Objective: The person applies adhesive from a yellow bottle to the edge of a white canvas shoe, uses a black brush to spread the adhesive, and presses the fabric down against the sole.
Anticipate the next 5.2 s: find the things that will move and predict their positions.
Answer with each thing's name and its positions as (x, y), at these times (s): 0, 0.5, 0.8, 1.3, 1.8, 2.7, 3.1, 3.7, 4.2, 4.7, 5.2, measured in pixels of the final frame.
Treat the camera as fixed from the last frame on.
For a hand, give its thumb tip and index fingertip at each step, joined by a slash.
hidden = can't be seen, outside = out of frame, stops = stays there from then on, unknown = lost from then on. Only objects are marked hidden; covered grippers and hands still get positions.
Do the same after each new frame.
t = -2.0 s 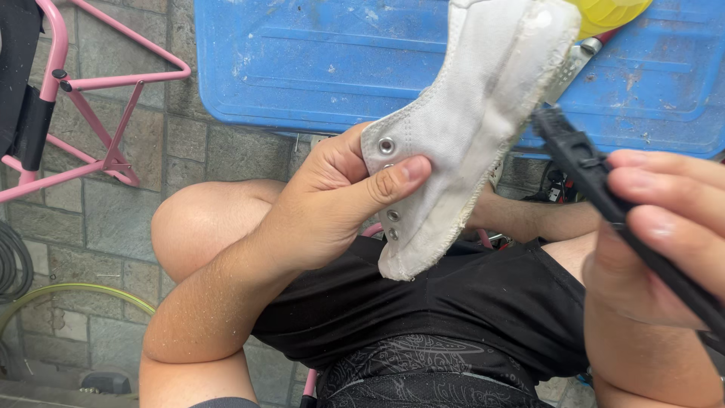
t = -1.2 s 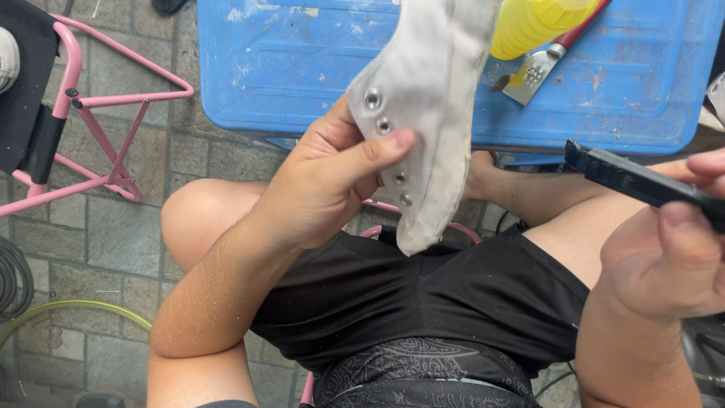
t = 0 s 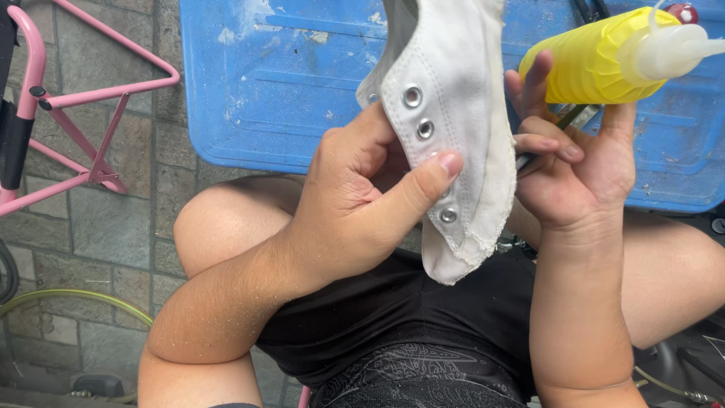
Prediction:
white canvas shoe upper: (455, 102) (467, 112) (472, 111) (475, 118) (475, 118) (471, 111) (465, 106) (460, 100) (452, 93) (434, 81) (429, 87)
yellow glue bottle: (600, 59) (692, 140) (699, 164) (716, 158) (700, 159) (695, 200) (693, 222) (689, 251) (687, 267) (704, 212) (599, 102)
black brush: (557, 134) (604, 185) hidden hidden hidden hidden hidden (598, 182) (610, 191) (565, 185) (527, 180)
left hand: (451, 164)/(459, 119) (459, 166)/(469, 133) (464, 171)/(472, 134) (466, 178)/(476, 132) (466, 174)/(474, 135) (462, 169)/(468, 130) (458, 165)/(465, 133) (453, 161)/(457, 131) (452, 153)/(454, 122) (434, 147)/(435, 115) (421, 153)/(425, 118)
right hand: (634, 72)/(524, 74) outside/(691, 93) outside outside outside outside outside/(724, 183) outside/(715, 222) (721, 345)/(707, 237) outside/(678, 138) (629, 89)/(536, 90)

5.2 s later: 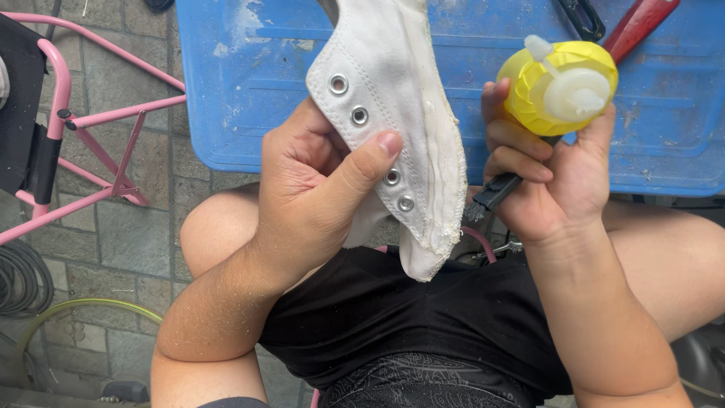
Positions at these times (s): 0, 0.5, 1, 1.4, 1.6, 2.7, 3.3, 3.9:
white canvas shoe upper: (391, 85) (392, 99) (386, 101) (397, 104) (411, 105) (431, 113) (436, 120) (436, 120)
yellow glue bottle: (557, 88) (554, 49) (544, 59) stops
black brush: (515, 172) (527, 137) (535, 180) (640, 190) (635, 128) (619, 181) (588, 217) (581, 240)
left hand: (387, 147)/(393, 114) (388, 157)/(394, 124) (381, 159)/(388, 123) (395, 161)/(402, 124) (407, 161)/(413, 124) (432, 169)/(444, 129) (440, 172)/(449, 134) (443, 165)/(452, 135)
right hand: (609, 75)/(516, 82) (597, 57)/(472, 72) (586, 107)/(562, 141) outside/(649, 144) (724, 169)/(650, 126) (641, 202)/(626, 164) (572, 241)/(594, 216) (557, 249)/(587, 224)

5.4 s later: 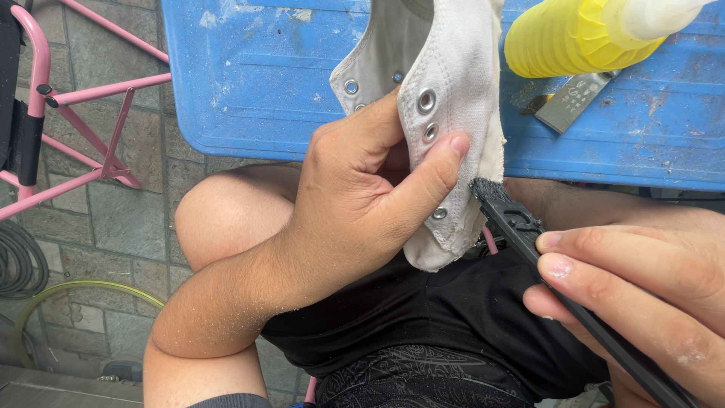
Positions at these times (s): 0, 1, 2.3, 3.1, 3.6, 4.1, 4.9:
white canvas shoe upper: (455, 96) (442, 83) (434, 73) (420, 66) (418, 61) stops
black brush: (580, 306) (561, 318) (562, 308) (561, 312) (583, 318) (609, 270) (570, 308)
left hand: (460, 148)/(473, 107) (450, 129)/(460, 108) (441, 117)/(450, 85) (418, 104)/(422, 56) (412, 96)/(405, 28) (417, 100)/(408, 23) (411, 96)/(391, 2)
right hand: (536, 286)/(560, 262) (535, 279)/(541, 257) (526, 287)/(538, 251) (564, 311)/(543, 268) (539, 305)/(556, 264) (559, 268)/(598, 230) (531, 282)/(548, 253)

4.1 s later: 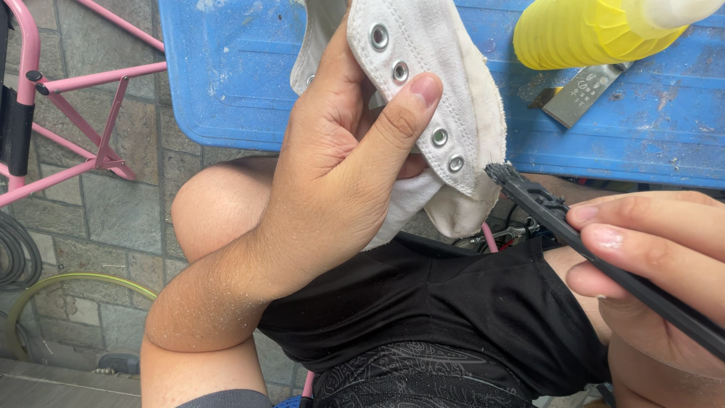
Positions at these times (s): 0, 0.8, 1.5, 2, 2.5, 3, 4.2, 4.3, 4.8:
white canvas shoe upper: (428, 51) (422, 49) (422, 51) (419, 47) (418, 45) (420, 45) (400, 49) stops
black brush: (617, 270) (577, 308) (557, 317) (541, 302) (544, 296) (548, 295) (604, 309) (625, 341) (692, 264)
left hand: (424, 91)/(415, 9) (417, 86)/outside (418, 87)/outside (423, 84)/outside (419, 95)/outside (418, 101)/outside (405, 124)/outside (418, 118)/outside (417, 136)/outside
right hand: (566, 267)/(606, 228) (536, 281)/(556, 252) (547, 280)/(546, 271) (536, 299)/(523, 279) (548, 284)/(512, 276) (557, 283)/(524, 276) (573, 328)/(594, 306) (590, 342)/(619, 322) (601, 248)/(636, 241)

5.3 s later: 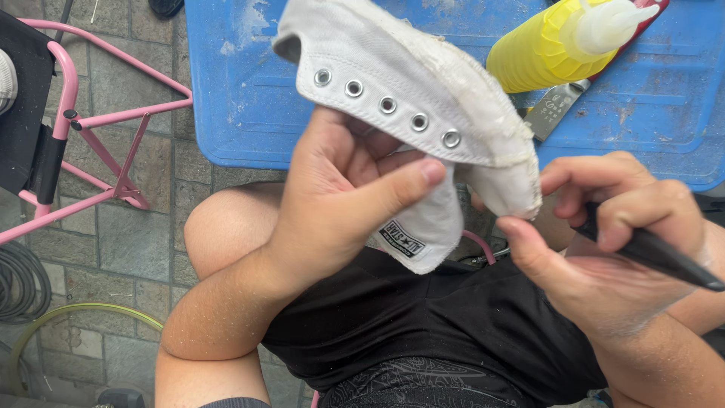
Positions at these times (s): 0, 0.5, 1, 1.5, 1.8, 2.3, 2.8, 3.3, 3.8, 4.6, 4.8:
white canvas shoe upper: (402, 82) (432, 131) (423, 153) (414, 153) (392, 150) (367, 149) (331, 144) (326, 139) (348, 144) stops
yellow glue bottle: (553, 48) (553, 48) (553, 48) (553, 48) (553, 48) (553, 48) (553, 48) (552, 54) (570, 94) (561, 125) (561, 134)
black brush: (640, 244) (680, 179) (717, 66) (687, 182) (633, 198) (600, 173) (596, 152) (543, 133) hidden hidden hidden
left hand: (427, 176)/(394, 76) (446, 231)/(456, 147) (401, 180)/(448, 167) (410, 165)/(434, 133) (432, 189)/(439, 147) (424, 183)/(433, 132) (380, 153)/(394, 126) (374, 147)/(393, 127) (395, 154)/(416, 135) (403, 156)/(423, 144) (401, 155)/(422, 146)
right hand: (507, 229)/(602, 223) (573, 180)/(670, 191) (556, 107)/(632, 87) (557, 180)/(644, 179) (499, 190)/(601, 198) (484, 171)/(575, 180) (649, 87)/(609, 144) (614, 59)/(511, 64) (638, 148)/(586, 67) (575, 182)/(581, 114) (574, 189)/(579, 122)

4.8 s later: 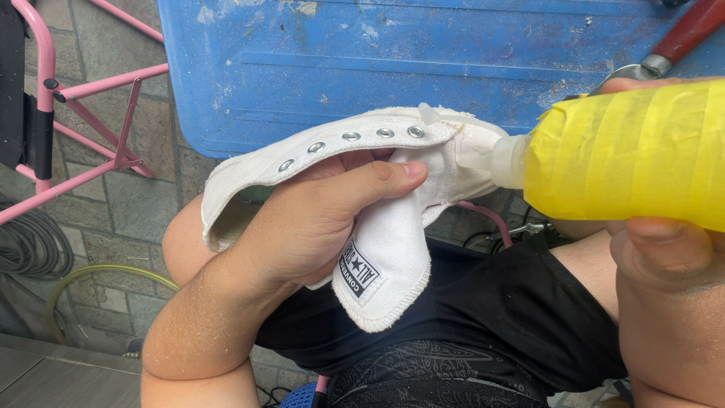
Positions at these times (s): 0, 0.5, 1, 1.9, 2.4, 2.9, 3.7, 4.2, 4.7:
white canvas shoe upper: (353, 151) (369, 145) (367, 142) (352, 145) (348, 150) (366, 160) (376, 162) stops
yellow glue bottle: (630, 153) (633, 197) (635, 206) (640, 21) (641, 15) (618, 36) stops
black brush: hidden hidden hidden (605, 99) (607, 104) (648, 194) (593, 276) (573, 303) (549, 321)
left hand: (412, 169)/(440, 148) (390, 154)/(417, 127) (387, 150)/(413, 123) (411, 172)/(432, 142) (405, 170)/(428, 148) (436, 185)/(460, 164) (440, 184)/(469, 164) (436, 177)/(466, 163) (436, 176)/(466, 164)
right hand: (631, 213)/(650, 119) (626, 249)/(642, 148) (624, 257)/(643, 153) outside/(591, 37) outside/(570, 64) (675, 248)/(656, 174) (544, 278)/(557, 231) (532, 295)/(531, 252) (535, 307)/(528, 284)

